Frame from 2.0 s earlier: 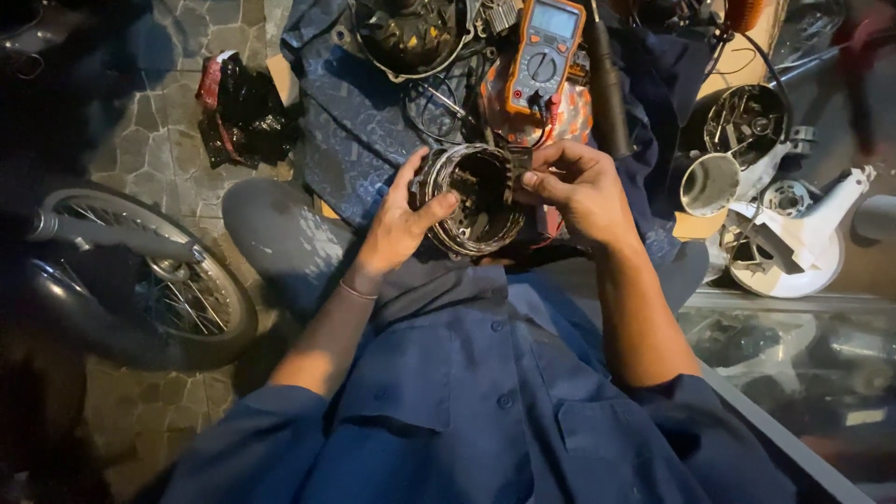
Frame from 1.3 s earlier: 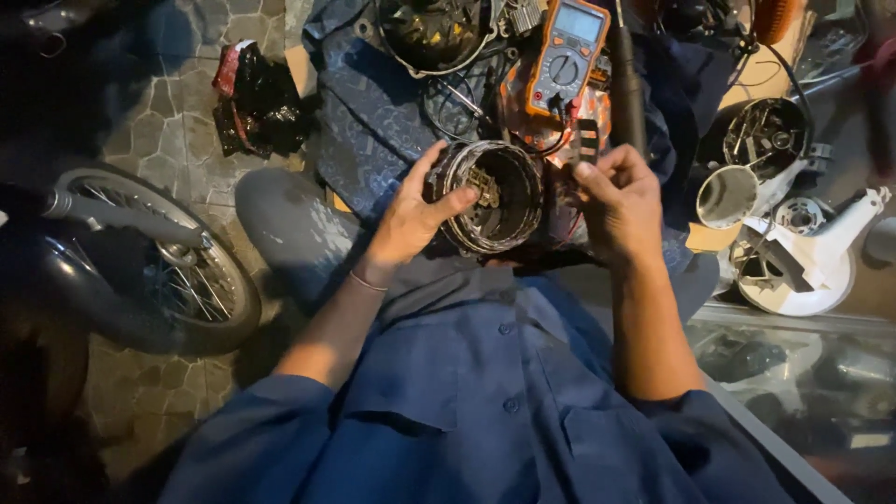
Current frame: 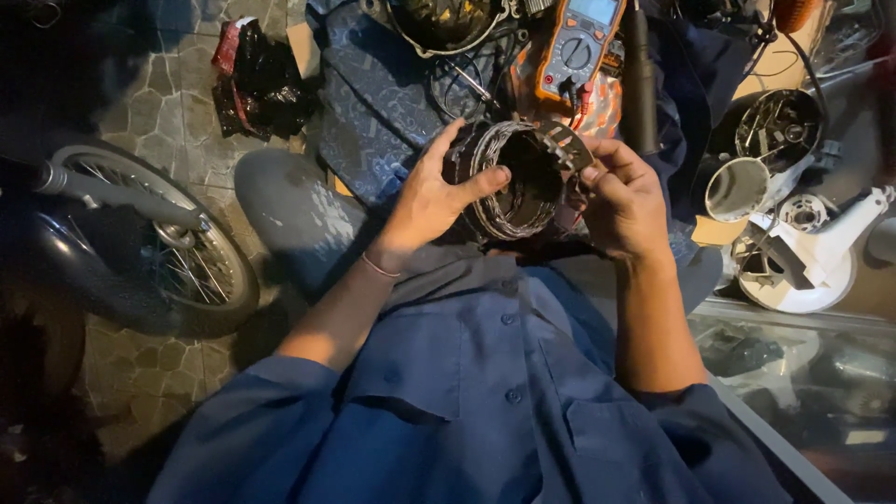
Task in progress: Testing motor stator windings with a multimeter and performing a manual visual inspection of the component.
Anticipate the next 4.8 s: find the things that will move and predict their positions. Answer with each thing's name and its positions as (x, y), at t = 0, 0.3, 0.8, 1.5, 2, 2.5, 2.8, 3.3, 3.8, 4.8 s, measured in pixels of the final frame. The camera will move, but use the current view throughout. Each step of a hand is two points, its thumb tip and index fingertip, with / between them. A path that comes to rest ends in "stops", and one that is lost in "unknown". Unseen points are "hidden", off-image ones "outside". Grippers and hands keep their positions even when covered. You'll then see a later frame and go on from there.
round metal motor housing: (507, 179) (501, 176) (502, 180) (483, 160) (503, 165) (505, 170) (497, 171) (487, 171) (473, 168) (476, 179)
curved dark metal bracket: (567, 150) (578, 145) (592, 129) (519, 57) (551, 55) (536, 87) (573, 54) (555, 116) (528, 154) (540, 155)
left hand: (510, 179)/(460, 117) (500, 171)/(456, 117) (501, 174)/(461, 112) (465, 141)/(454, 99) (506, 152)/(478, 96) (506, 157)/(475, 102) (494, 160)/(469, 106) (485, 155)/(452, 111) (452, 141)/(437, 126) (450, 153)/(434, 134)
right hand: (585, 170)/(586, 146) (608, 155)/(602, 141) (589, 157)/(602, 132) (536, 92)/(540, 48) (579, 47)/(575, 27) (572, 81)/(570, 61) (609, 64)/(608, 46) (583, 137)/(589, 120) (560, 172)/(559, 152) (544, 188)/(551, 161)

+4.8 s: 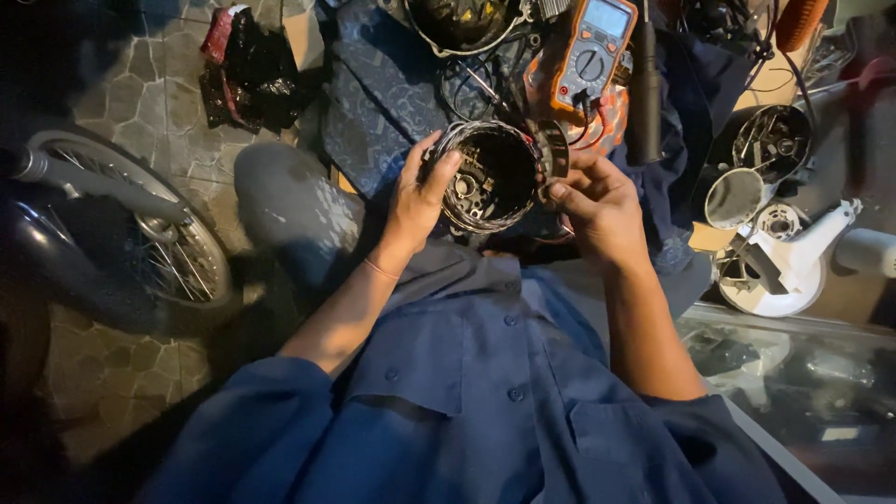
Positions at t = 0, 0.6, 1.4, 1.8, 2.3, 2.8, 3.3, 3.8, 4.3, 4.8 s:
round metal motor housing: (486, 176) (480, 177) (498, 180) (512, 184) (513, 183) (506, 185) (513, 184) stops
curved dark metal bracket: (550, 155) (536, 166) (574, 160) (572, 162) (572, 162) (570, 164) (582, 161) (579, 158) (588, 154) (586, 153)
left hand: (464, 149)/(445, 129) (468, 153)/(448, 134) (496, 165)/(459, 128) (519, 183)/(474, 122) (520, 181)/(475, 120) (508, 184)/(467, 126) (519, 182)/(474, 121) (517, 177)/(472, 121) (534, 171)/(484, 113) (527, 172)/(479, 114)
right hand: (552, 188)/(561, 162) (549, 183)/(544, 149) (574, 187)/(581, 162) (576, 194)/(587, 166) (574, 189)/(585, 163) (573, 191)/(583, 166) (574, 188)/(583, 169) (575, 187)/(584, 167) (583, 182)/(590, 165) (580, 183)/(588, 164)

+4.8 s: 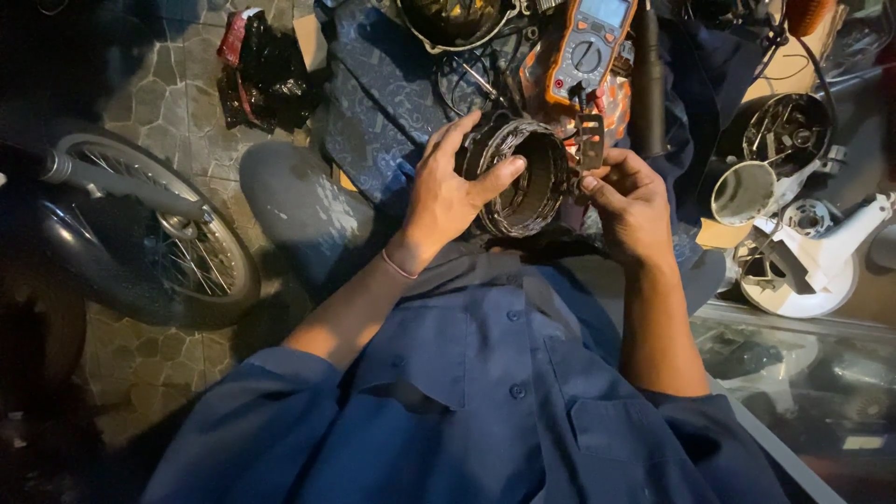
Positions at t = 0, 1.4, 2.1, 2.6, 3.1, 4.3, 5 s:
round metal motor housing: (515, 176) (479, 181) (476, 187) (480, 181) (478, 179) (473, 185) (465, 180)
curved dark metal bracket: (589, 147) (543, 159) (644, 123) (631, 109) (638, 106) stops
left hand: (525, 168)/(478, 110) (460, 173)/(446, 133) (454, 178)/(442, 138) (464, 170)/(449, 134) (462, 165)/(444, 131) (458, 175)/(429, 135) (445, 158)/(423, 125)
right hand: (584, 177)/(592, 158) (555, 186)/(554, 164) (631, 157)/(649, 136) (634, 144)/(643, 130) (572, 179)/(575, 169) (502, 205)/(494, 188) (499, 211)/(490, 180)

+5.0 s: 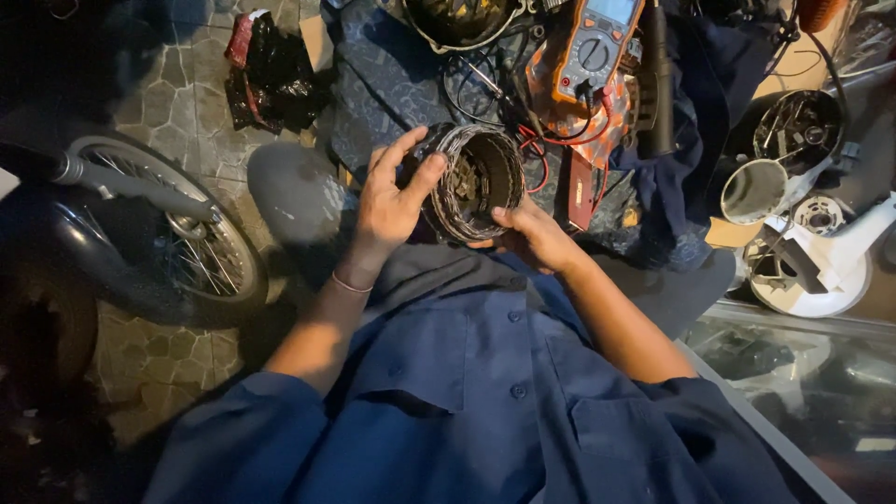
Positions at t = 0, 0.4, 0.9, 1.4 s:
round metal motor housing: (466, 183) (465, 185) (445, 166) (445, 161)
left hand: (445, 162)/(424, 129) (443, 165)/(424, 132) (401, 127)/(409, 117) (396, 121)/(408, 120)
right hand: (500, 214)/(491, 182) (496, 215)/(489, 185) (481, 190)/(479, 161) (492, 181)/(483, 154)

